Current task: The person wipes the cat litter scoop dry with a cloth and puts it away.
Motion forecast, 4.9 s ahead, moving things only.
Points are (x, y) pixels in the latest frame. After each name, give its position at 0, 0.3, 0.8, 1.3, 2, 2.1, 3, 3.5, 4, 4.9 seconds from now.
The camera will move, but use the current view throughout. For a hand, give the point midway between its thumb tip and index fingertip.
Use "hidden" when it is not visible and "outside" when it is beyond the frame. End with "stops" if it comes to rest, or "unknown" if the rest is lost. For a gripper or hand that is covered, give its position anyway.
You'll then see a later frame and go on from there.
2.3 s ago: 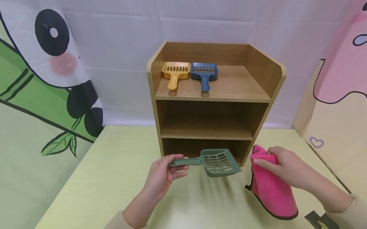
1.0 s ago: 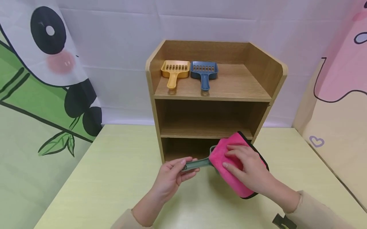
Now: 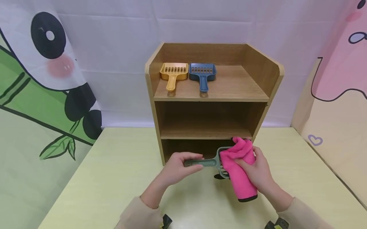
green cat litter scoop: (221, 163) (222, 161) (218, 158) (215, 167) (211, 174) (208, 173) (212, 177) (217, 168) (221, 163) (221, 144)
pink cloth with black trim: (240, 169) (240, 167) (237, 162) (236, 170) (232, 181) (231, 180) (228, 177) (237, 170) (244, 163) (242, 156)
left hand: (198, 162) (205, 163) (200, 159) (198, 165) (195, 171) (192, 170) (199, 173) (200, 168) (201, 163) (199, 152)
right hand: (234, 152) (235, 153) (235, 149) (226, 153) (216, 163) (217, 161) (212, 166) (223, 156) (233, 147) unknown

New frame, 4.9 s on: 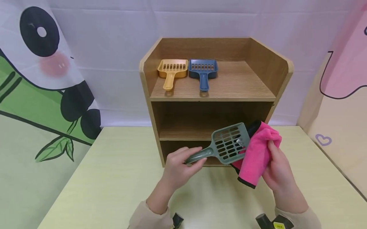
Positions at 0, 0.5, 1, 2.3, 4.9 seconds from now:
green cat litter scoop: (222, 147) (230, 145) (232, 145) (234, 147) (230, 161)
pink cloth with black trim: (246, 160) (245, 156) (247, 156) (253, 155) hidden
left hand: (199, 155) (213, 162) (217, 164) (215, 164) (204, 164)

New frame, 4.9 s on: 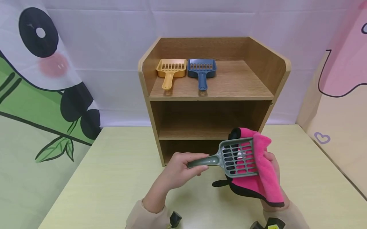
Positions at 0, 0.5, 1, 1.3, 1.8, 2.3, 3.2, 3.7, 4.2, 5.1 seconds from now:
green cat litter scoop: (229, 159) (227, 158) (225, 157) (223, 155) (220, 155) (215, 159) (220, 157) (218, 159) (217, 160) (221, 157)
pink cloth with black trim: hidden hidden (256, 161) (258, 155) (243, 157) (234, 157) (245, 157) (236, 160) (234, 160) (246, 157)

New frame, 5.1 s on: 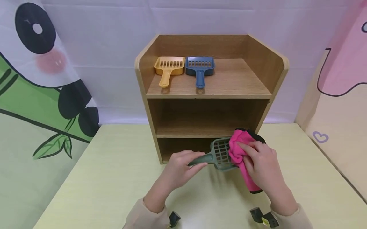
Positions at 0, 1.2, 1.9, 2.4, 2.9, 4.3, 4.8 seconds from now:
pink cloth with black trim: (244, 156) (240, 156) (234, 160) (256, 155) (250, 164) hidden hidden
right hand: (235, 149) (233, 150) (225, 154) (254, 140) (239, 144) unknown

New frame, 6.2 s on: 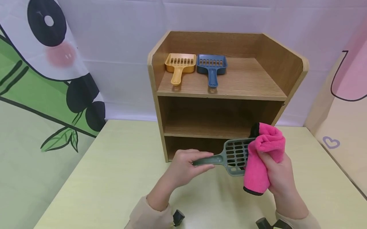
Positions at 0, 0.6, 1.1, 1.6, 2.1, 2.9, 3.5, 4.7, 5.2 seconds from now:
green cat litter scoop: (231, 158) (223, 180) (226, 180) (231, 170) (234, 163) (240, 151) (242, 147) (236, 157) (235, 160)
pink cloth with black trim: (262, 158) (246, 178) (240, 170) (248, 160) (261, 157) (269, 158) (256, 159) (269, 164) (267, 169)
left hand: (208, 162) (206, 176) (210, 175) (211, 168) (212, 166) (214, 159) (223, 164) (211, 164) (209, 163)
right hand: (253, 143) (227, 167) (227, 162) (239, 153) (254, 145) (265, 144) (248, 147) (268, 142) (255, 154)

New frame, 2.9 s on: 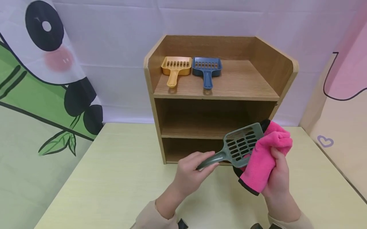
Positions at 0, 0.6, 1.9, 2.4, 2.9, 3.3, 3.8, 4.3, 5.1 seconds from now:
green cat litter scoop: (235, 150) (238, 147) (232, 157) (231, 159) (229, 156) (226, 161) (221, 161) (225, 162) (226, 164)
pink cloth with black trim: (264, 156) (252, 158) (264, 163) (262, 167) (263, 161) (263, 155) (235, 157) (247, 162) (244, 164)
left hand: (211, 159) (219, 164) (207, 164) (206, 163) (203, 161) (201, 163) (206, 165) (207, 166) (211, 167)
right hand: (260, 143) (244, 147) (262, 141) (250, 153) unknown

